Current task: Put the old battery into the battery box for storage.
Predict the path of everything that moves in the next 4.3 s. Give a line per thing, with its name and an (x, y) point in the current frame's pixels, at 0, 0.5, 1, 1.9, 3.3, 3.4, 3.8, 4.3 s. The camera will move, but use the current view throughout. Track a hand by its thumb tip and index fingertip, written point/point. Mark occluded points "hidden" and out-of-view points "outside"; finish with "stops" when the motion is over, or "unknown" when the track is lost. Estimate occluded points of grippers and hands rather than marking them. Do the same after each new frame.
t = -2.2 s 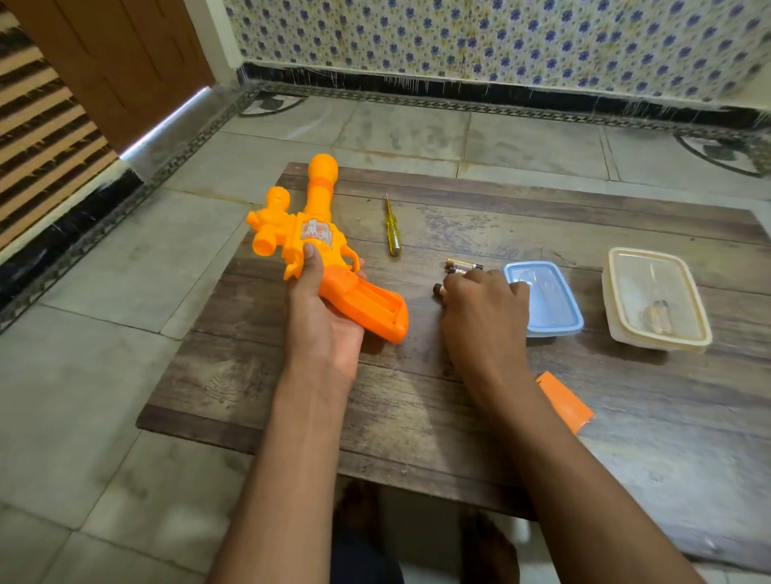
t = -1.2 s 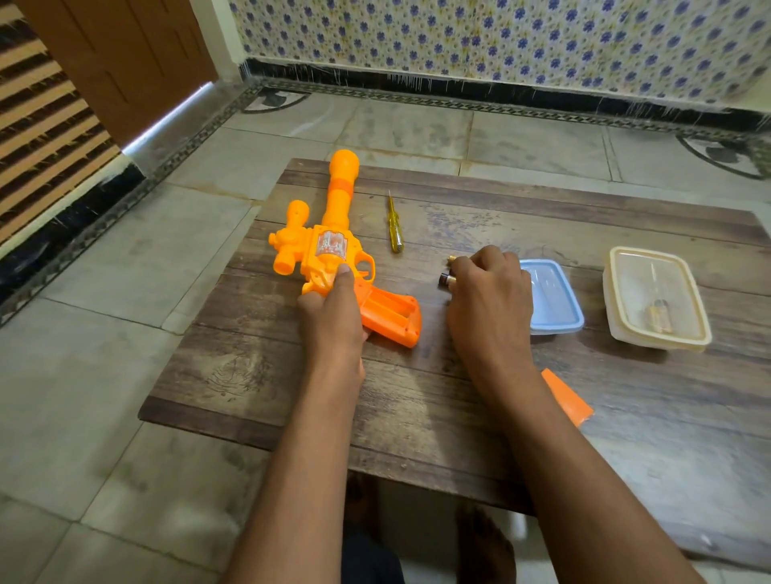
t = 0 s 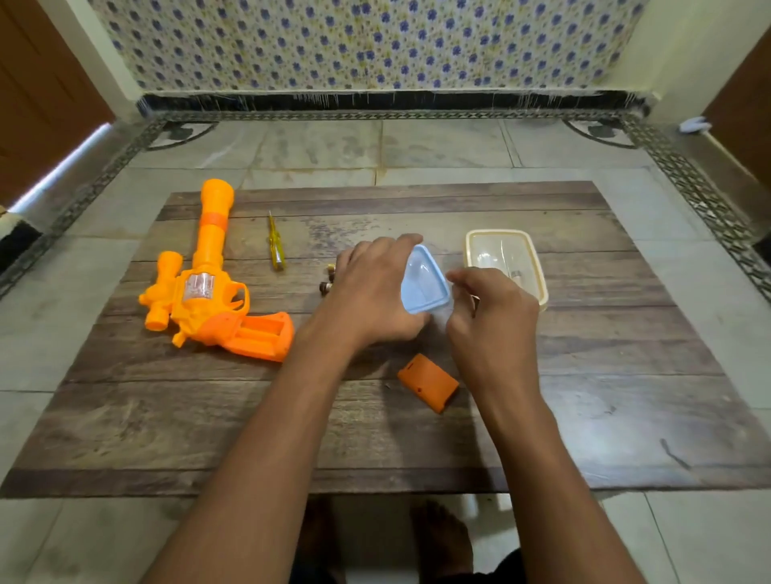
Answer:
blue box lid: (423, 279) (378, 279) (383, 269) (392, 248) (371, 232) (371, 232) (363, 234) (363, 234)
small white box: (430, 301) (398, 310) (392, 299) (401, 287) (411, 294) (413, 292) (412, 290) (408, 288)
bunch of old AA batteries: (328, 281) (328, 281) (328, 281) (328, 281) (328, 281) (328, 281) (328, 281) (355, 283)
left hand: (432, 312)/(418, 235) (391, 285)/(385, 262) (373, 247)/(353, 301) (372, 263)/(382, 288) (338, 227)/(345, 216) (343, 232)/(344, 218) (360, 270)/(361, 254) (348, 285)/(352, 267)
right hand: (461, 289)/(447, 279) (376, 329)/(388, 252) (367, 309)/(382, 266) (381, 311)/(394, 282) (378, 301)/(424, 277) (390, 292)/(427, 270) (389, 313)/(420, 321) (387, 315)/(413, 308)

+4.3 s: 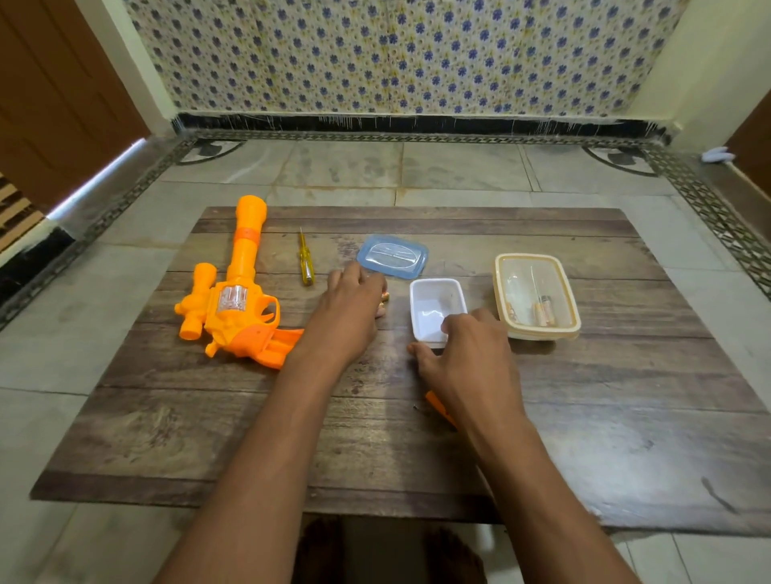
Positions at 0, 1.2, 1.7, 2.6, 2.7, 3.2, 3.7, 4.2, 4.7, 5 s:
small white box: (437, 309) (434, 311) (451, 318) (433, 324) (435, 325) (430, 319) (429, 318) (426, 312) stops
bunch of old AA batteries: (383, 302) hidden hidden (446, 312) (443, 316) (430, 318) (432, 314) (423, 317) stops
left hand: (376, 304)/(381, 286) (358, 298)/(379, 271) (431, 310)/(453, 291) (414, 305)/(443, 293) (424, 317)/(442, 308) (408, 304)/(428, 308) (412, 296)/(427, 294) (384, 278)/(401, 265) (374, 288)/(386, 256) (383, 288)/(391, 254)
right hand: (417, 336)/(442, 330) (445, 347)/(449, 332) (458, 340)/(447, 331) (453, 338)/(446, 322) (455, 338)/(444, 323) (450, 333)/(445, 319) (450, 335)/(443, 322) (448, 338)/(440, 329) (442, 342)/(435, 327) (442, 346)/(434, 327)

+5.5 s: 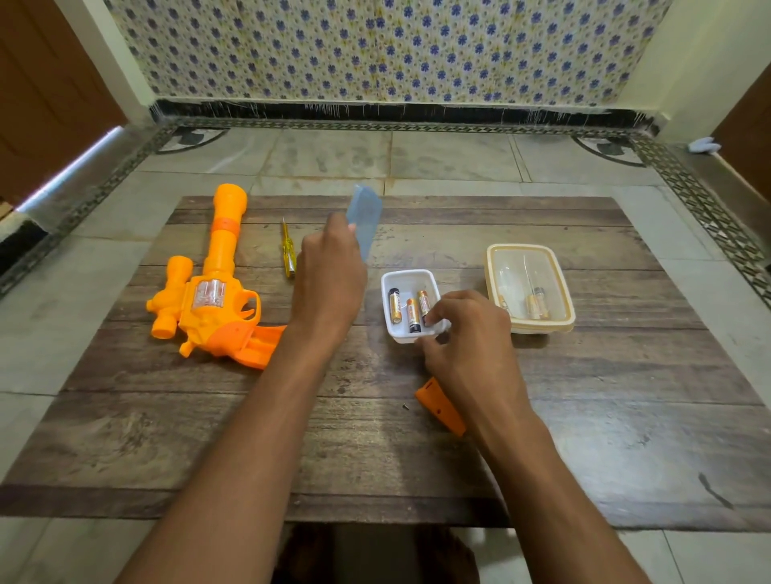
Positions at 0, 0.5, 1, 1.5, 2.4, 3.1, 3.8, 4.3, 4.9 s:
blue box lid: (364, 219) (408, 275) (403, 292) (413, 298) (409, 295) (412, 264) (430, 251) stops
small white box: (411, 305) (411, 323) (409, 314) (412, 314) (412, 310) (412, 279) (423, 269) (423, 269) hidden
clear lid with cream rim: (530, 284) (530, 284) (530, 284) (530, 284) (530, 284) (530, 284) (530, 284) (499, 271) (381, 276)
large white box: (529, 295) (529, 295) (529, 295) (529, 295) (529, 295) (529, 295) (529, 295) (500, 283) (380, 289)
left hand: (348, 221)/(343, 230) (384, 268)/(383, 274) (386, 286)/(373, 308) (392, 295)/(377, 323) (417, 337)/(388, 284) (419, 300)/(392, 268) (465, 268)/(470, 252) (435, 290)/(441, 269) (329, 248)/(387, 241)
right hand: (433, 338)/(425, 321) (445, 291)/(444, 268) (440, 310)/(441, 305) (438, 309)/(437, 293) (432, 317)/(434, 293) (445, 301)/(429, 299) (555, 296)/(562, 273) (561, 284)/(541, 275) (435, 296)/(423, 282)

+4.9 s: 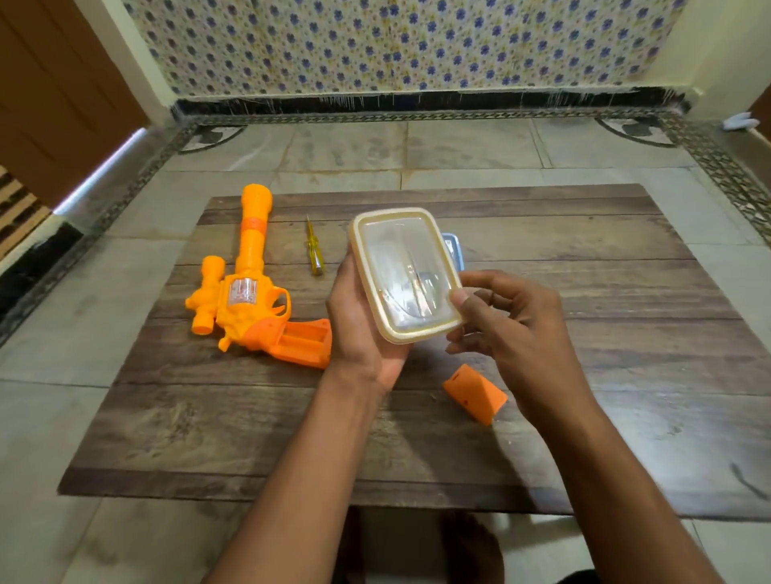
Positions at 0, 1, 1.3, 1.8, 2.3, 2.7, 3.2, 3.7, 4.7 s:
clear lid with cream rim: (407, 272) (418, 273) (419, 272) (426, 258) (474, 237) (556, 257) (526, 277) (510, 277) (514, 274)
large white box: (406, 285) (419, 288) (415, 291) (414, 281) (455, 302) (452, 301) (455, 301) (447, 293) (494, 281)
left hand: (357, 247)/(412, 238) (371, 249)/(430, 246) (372, 250)/(427, 253) (381, 235)/(436, 258) (421, 250)/(453, 265) (422, 258)/(463, 260) (416, 260)/(461, 263) (398, 254)/(450, 255) (514, 242)/(487, 219)
right hand: (461, 291)/(448, 278) (468, 284)/(476, 261) (429, 324)/(434, 284) (431, 300)/(423, 285) (534, 229)/(523, 229) (614, 247)/(617, 239) (555, 282)/(572, 274) (538, 280)/(547, 286) (448, 281)/(428, 278)

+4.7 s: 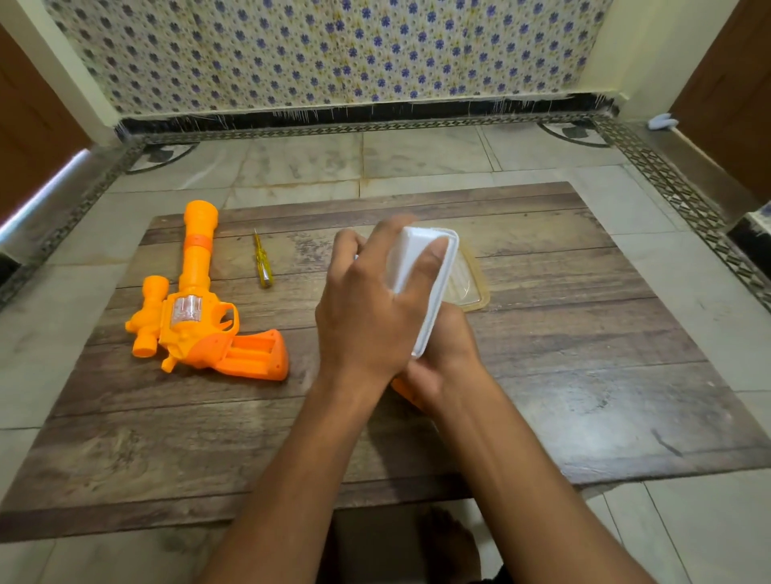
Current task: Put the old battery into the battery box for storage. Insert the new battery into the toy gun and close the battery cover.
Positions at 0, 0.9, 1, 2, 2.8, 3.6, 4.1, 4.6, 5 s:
large white box: (422, 277) (476, 279) (501, 295) (499, 331) (520, 328) stops
new AA battery: hidden (564, 309) (585, 312) (534, 262) (289, 322) (271, 336) (265, 358) (258, 354) hidden
new AA battery: hidden (559, 324) (579, 325) (525, 299) hidden hidden hidden hidden hidden
new AA battery: hidden (571, 301) (594, 305) (537, 317) hidden hidden hidden hidden hidden
left hand: (436, 239)/(414, 219) (479, 250)/(422, 225) (517, 286)/(451, 228) (521, 368)/(475, 280) (237, 321)/(141, 352) (245, 330)/(194, 349) (234, 335)/(207, 338) (236, 323)/(212, 331) (234, 325)/(212, 335)
right hand: (387, 282)/(373, 281) (581, 274)/(559, 290) (608, 276)/(585, 293) (527, 277)/(512, 257) (294, 319)/(293, 331) (283, 313)/(284, 324) (259, 340)/(267, 345) (256, 345)/(266, 340) (247, 346)/(252, 336)

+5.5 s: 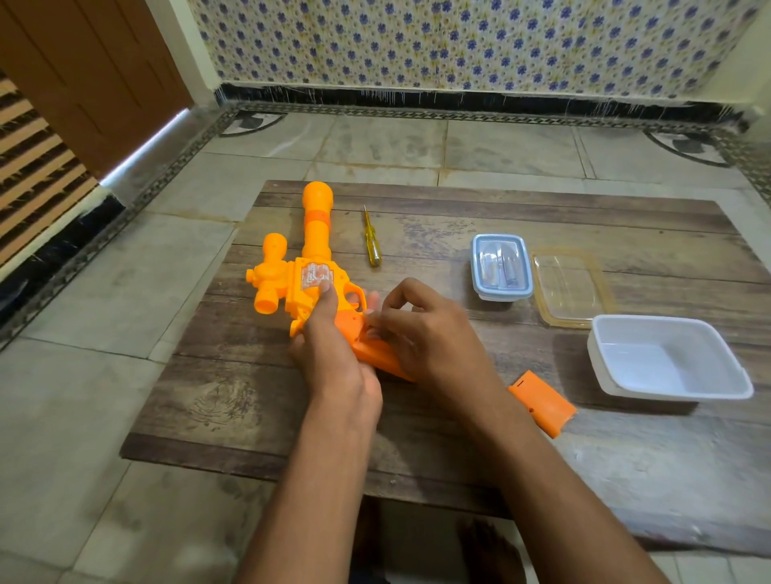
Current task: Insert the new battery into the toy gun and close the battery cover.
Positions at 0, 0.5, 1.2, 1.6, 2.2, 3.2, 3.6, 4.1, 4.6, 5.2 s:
new AA battery: hidden hidden hidden hidden (377, 334) (367, 328) (365, 328) (361, 324) (373, 321) (374, 322)
new AA battery: hidden hidden hidden hidden (434, 299) (384, 339) (377, 341) (359, 334) stops
left hand: (335, 283)/(343, 282) (329, 280)/(336, 282) (330, 283)/(336, 286) (328, 284)/(339, 287) (325, 285)/(333, 288) (322, 285)/(330, 288) (324, 284)/(330, 286) (317, 288)/(335, 285) stops
right hand: (380, 322)/(369, 322) (387, 314)/(365, 313) (364, 335)/(377, 334) (371, 330)/(374, 329) (425, 317)/(417, 287) (385, 343)/(377, 336) (388, 349)/(376, 342) (370, 329)/(370, 324) (421, 310)/(381, 294) (415, 303)/(430, 281)

